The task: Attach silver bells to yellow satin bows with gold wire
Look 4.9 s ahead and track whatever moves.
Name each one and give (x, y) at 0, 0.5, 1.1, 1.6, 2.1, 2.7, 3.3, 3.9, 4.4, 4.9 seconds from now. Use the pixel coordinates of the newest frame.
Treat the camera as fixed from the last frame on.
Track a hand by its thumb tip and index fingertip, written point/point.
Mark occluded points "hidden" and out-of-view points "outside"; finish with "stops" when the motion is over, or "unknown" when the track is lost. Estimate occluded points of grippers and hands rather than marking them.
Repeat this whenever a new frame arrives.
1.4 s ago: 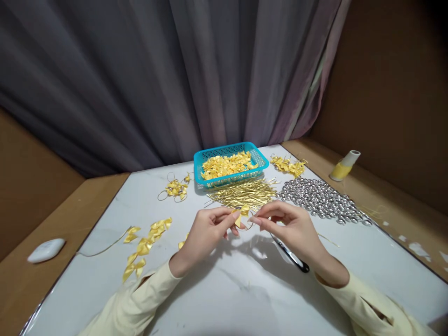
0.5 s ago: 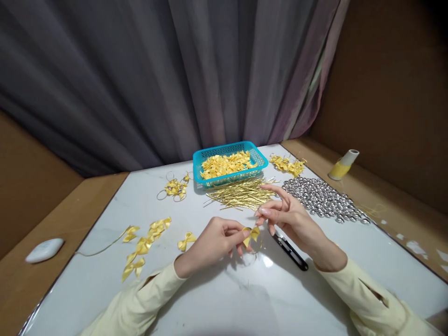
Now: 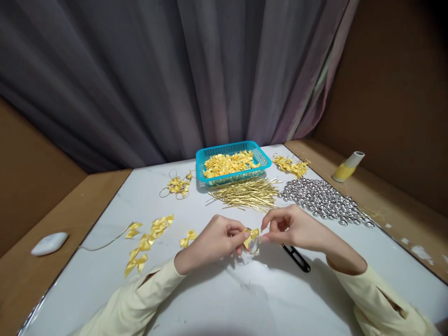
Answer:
yellow satin bow with silver bell and gold wire: (251, 237) (251, 240) (251, 241) (251, 239) (251, 242) (249, 250) (247, 250) (247, 251) (247, 251) (247, 247)
left hand: (249, 235)/(251, 250) (248, 239)/(248, 256) (252, 239)/(253, 253) (251, 237)/(252, 251) (244, 243)/(242, 262) (247, 249)/(246, 262) (241, 249)/(238, 267) (246, 249)/(246, 260) (246, 250)/(246, 259) (247, 246)/(248, 256)
right hand: (261, 240)/(266, 236) (266, 235)/(259, 243) (262, 235)/(262, 246) (262, 238)/(265, 242) (261, 243)/(263, 249) (259, 245)/(259, 249) (268, 252)/(256, 257) (253, 251)/(259, 250) (254, 257)/(258, 252) (253, 252)/(260, 248)

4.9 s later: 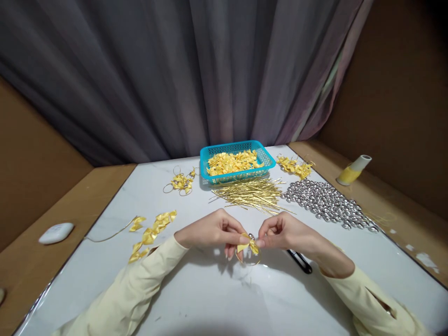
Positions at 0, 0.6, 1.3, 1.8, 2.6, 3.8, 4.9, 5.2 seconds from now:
yellow satin bow with silver bell and gold wire: (250, 245) (251, 241) (245, 213) (246, 213) (246, 214) (247, 216) (249, 222) (249, 223)
left hand: (251, 243)/(251, 253) (252, 240)/(253, 251) (246, 213)/(246, 222) (244, 214)/(246, 220) (245, 214)/(247, 218) (246, 215)/(247, 230) (246, 222)/(249, 234) (244, 225)/(248, 237)
right hand: (256, 250)/(263, 246) (256, 244)/(263, 245) (263, 237)/(255, 230) (260, 226)/(254, 226) (258, 229)/(253, 223) (254, 225)/(253, 225) (255, 228)/(256, 232) (257, 229)/(259, 237)

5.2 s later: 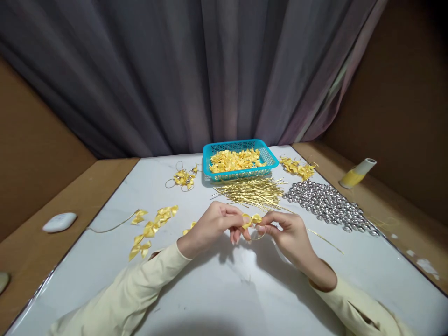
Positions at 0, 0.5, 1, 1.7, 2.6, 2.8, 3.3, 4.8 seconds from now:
left hand: (246, 222)/(249, 233) (250, 223)/(250, 236) (249, 225)/(249, 237) (249, 223)/(251, 235) (245, 225)/(246, 238) (245, 227)/(249, 240) (251, 231)/(252, 242) (255, 226)/(251, 238)
right hand: (259, 226)/(260, 234) (260, 227)/(261, 235) (263, 228)/(262, 237) (260, 225)/(260, 235) (268, 217)/(266, 214) (260, 225)/(262, 224) (263, 224)/(266, 225) (258, 232)/(260, 235)

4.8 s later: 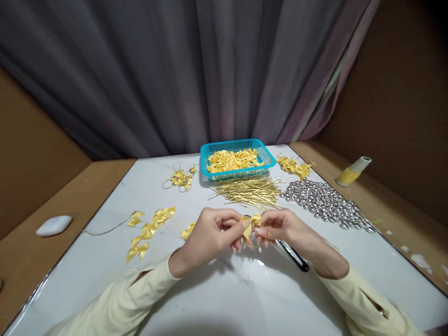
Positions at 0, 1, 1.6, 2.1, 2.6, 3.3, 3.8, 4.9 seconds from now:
left hand: (252, 226)/(249, 238) (252, 225)/(249, 239) (251, 234)/(253, 247) (252, 236)/(254, 248) (256, 228)/(252, 239) (255, 220)/(253, 234) (256, 226)/(253, 239) (253, 229)/(253, 238)
right hand: (255, 232)/(257, 235) (272, 231)/(256, 238) (258, 227)/(254, 234) (257, 228)/(253, 233) (256, 228)/(262, 243) (258, 226)/(263, 238) (262, 226)/(274, 243) (261, 227)/(268, 244)

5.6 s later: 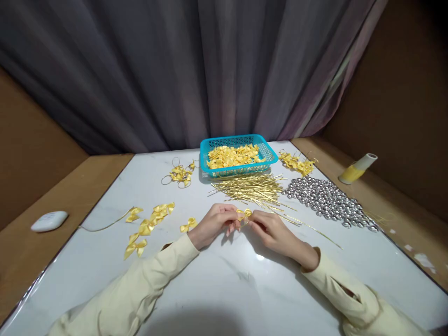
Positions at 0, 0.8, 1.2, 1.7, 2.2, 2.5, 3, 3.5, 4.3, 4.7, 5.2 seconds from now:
yellow satin bow with silver bell and gold wire: (244, 215) (245, 216) (246, 215) (245, 216) (243, 211) (242, 207) (240, 204) (241, 206) (245, 221) stops
left hand: (245, 215)/(240, 225) (245, 217)/(241, 226) (243, 217)/(242, 225) (244, 218)/(241, 226) (244, 214)/(244, 221) (242, 210)/(243, 217) (240, 207)/(242, 213) (241, 209)/(243, 215) (248, 222)/(249, 229) stops
right hand: (251, 223)/(251, 232) (252, 223)/(256, 234) (256, 224)/(256, 233) (258, 224)/(258, 233) (254, 223)/(260, 234) (252, 223)/(255, 233) (251, 220)/(254, 227) (264, 204)/(262, 208) (253, 218)/(254, 222) (252, 219)/(255, 224) (253, 221)/(254, 225)

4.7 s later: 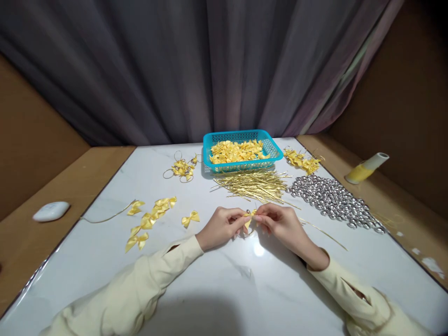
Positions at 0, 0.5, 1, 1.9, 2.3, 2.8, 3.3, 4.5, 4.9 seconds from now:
right hand: (255, 216)/(258, 220) (256, 218)/(257, 222) (255, 216)/(258, 219) (271, 203)/(273, 204) (272, 200)/(276, 204) (272, 201)/(276, 206) (271, 201)/(276, 206) (268, 213)/(269, 218) (270, 209)/(274, 215)

